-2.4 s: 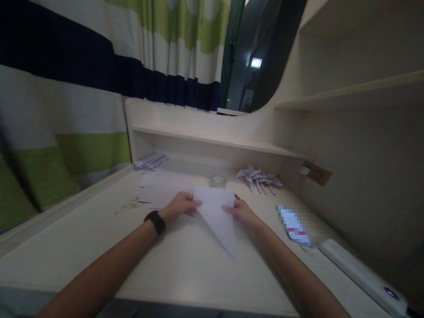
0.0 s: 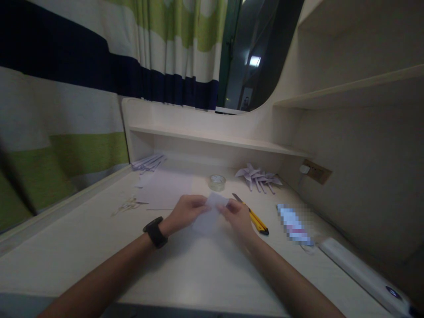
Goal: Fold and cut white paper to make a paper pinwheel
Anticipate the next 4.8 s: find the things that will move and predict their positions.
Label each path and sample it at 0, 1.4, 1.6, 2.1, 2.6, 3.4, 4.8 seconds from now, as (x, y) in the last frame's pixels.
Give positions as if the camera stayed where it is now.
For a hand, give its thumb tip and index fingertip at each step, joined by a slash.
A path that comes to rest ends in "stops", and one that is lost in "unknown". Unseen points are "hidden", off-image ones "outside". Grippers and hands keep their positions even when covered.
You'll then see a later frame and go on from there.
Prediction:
folded white paper sheet: (211, 215) (210, 227) (209, 227) (208, 224) (207, 231) (207, 225) (204, 221)
left hand: (210, 208)/(213, 208) (216, 213)/(213, 214) (215, 212)/(212, 213) (214, 209)/(213, 213) (216, 215)/(213, 219) (213, 209)/(210, 214) (209, 205)/(208, 207)
right hand: (218, 205)/(219, 210) (224, 200)/(222, 209) (222, 202)/(220, 210) (219, 204)/(218, 212) (222, 202)/(223, 214) (216, 208)/(215, 216) (212, 213)/(212, 222)

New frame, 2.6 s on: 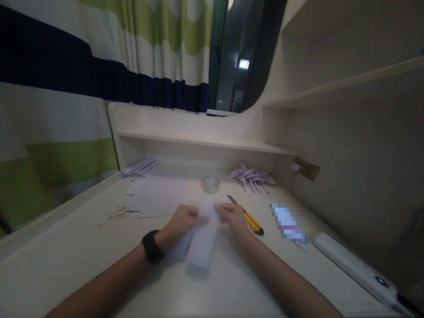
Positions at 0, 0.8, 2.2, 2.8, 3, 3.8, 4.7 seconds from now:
folded white paper sheet: (201, 236) (201, 229) (198, 225) (195, 223) stops
left hand: (210, 218)/(208, 223) (207, 213)/(204, 217) (203, 208)/(202, 211) (200, 206)/(198, 210) stops
right hand: (216, 205)/(218, 216) (210, 211)/(210, 219) (206, 216)/(206, 225) (204, 221)/(209, 230) (204, 220)/(209, 230) (202, 225)/(210, 236) (203, 223)/(210, 235)

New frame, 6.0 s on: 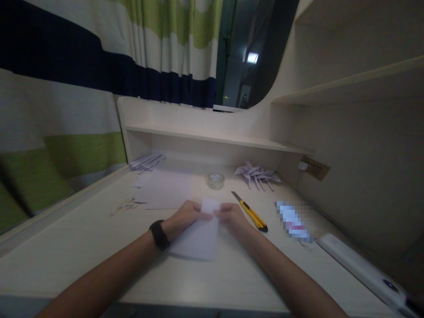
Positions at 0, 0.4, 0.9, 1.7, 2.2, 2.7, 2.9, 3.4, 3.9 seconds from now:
folded white paper sheet: (202, 234) (202, 237) (202, 236) (221, 242) (216, 235) (208, 217) (211, 210) (215, 220) (221, 225)
left hand: (213, 218)/(210, 221) (212, 222)/(210, 224) (212, 221)/(210, 222) (212, 204)/(211, 212) (208, 201)/(202, 206) (195, 192)/(192, 196) (196, 192)/(196, 196) (206, 207)/(199, 215) (207, 214)/(200, 223)
right hand: (214, 214)/(218, 215) (215, 210)/(222, 214) (219, 202)/(221, 212) (216, 211)/(217, 213) (220, 214)/(221, 218) (230, 211)/(229, 214) (231, 199)/(228, 194) (223, 206)/(226, 210) (225, 206)/(226, 207)

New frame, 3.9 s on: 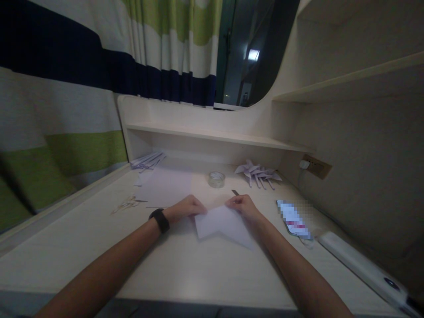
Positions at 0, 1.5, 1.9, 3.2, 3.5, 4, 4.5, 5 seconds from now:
folded white paper sheet: (221, 223) (220, 244) (217, 230) (218, 230) (210, 208) (214, 214) (218, 217) (216, 218)
yellow utility knife: (236, 193) (236, 193) (236, 193) (236, 193) (247, 206) (244, 202) (239, 209) (234, 213)
left hand: (207, 213)/(200, 221) (211, 224)/(207, 229) (207, 215)/(201, 222) (212, 215)/(210, 220) (208, 208)/(206, 207) (210, 213)/(204, 212) (215, 228)/(216, 209) (208, 212)/(204, 211)
right hand: (225, 205)/(227, 206) (224, 224)/(224, 226) (234, 208)/(231, 211) (220, 207)/(221, 212) (241, 197)/(246, 197) (245, 202)/(245, 203) (239, 211)/(237, 212) (236, 218)/(236, 221)

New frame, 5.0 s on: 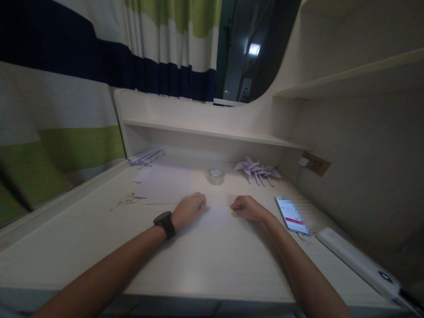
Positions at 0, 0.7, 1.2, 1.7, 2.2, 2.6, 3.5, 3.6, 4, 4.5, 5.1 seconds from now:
folded white paper sheet: (216, 215) (214, 214) (216, 218) (219, 220) (221, 222) (222, 224) (220, 220) stops
yellow utility knife: (234, 209) (234, 212) (235, 218) (236, 225) (237, 227) (244, 229) (241, 231) stops
left hand: (208, 209)/(204, 207) (205, 206)/(202, 208) (208, 209)/(205, 211) (215, 214)/(217, 206) (220, 225)/(227, 216) (221, 227)/(228, 216) (216, 220)/(219, 207) (213, 220)/(216, 207) (212, 222)/(215, 209) unknown

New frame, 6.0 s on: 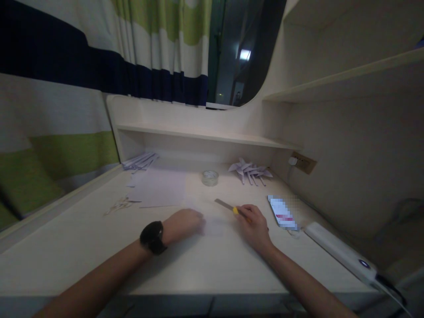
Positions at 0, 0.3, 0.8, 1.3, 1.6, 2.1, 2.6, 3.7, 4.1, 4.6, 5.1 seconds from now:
folded white paper sheet: (211, 224) (212, 226) (204, 200) (211, 218) (216, 219) (217, 216) (219, 217) (213, 219) (213, 221) (213, 221) (211, 217)
yellow utility knife: (239, 212) (241, 211) (244, 211) (236, 221) (236, 222) (235, 223) (233, 229) (232, 231) (231, 230) (235, 234) (240, 235)
left hand: (204, 230)/(199, 230) (198, 232)/(196, 237) (196, 199)/(192, 209) (199, 215)/(198, 226) (213, 233)/(212, 234) (217, 227)/(220, 212) (217, 226)/(219, 213) (208, 226)/(214, 215) (208, 225)/(215, 215) (208, 226)/(213, 215) (202, 223)/(202, 206)
right hand: (238, 214)/(235, 208) (239, 212)/(237, 207) (243, 211)/(242, 208) (232, 222)/(231, 219) (231, 224)/(230, 223) (231, 225)/(229, 225) (228, 232)/(226, 231) (228, 233)/(222, 231) (227, 233)/(222, 229) (232, 238)/(228, 236) (239, 238)/(236, 238)

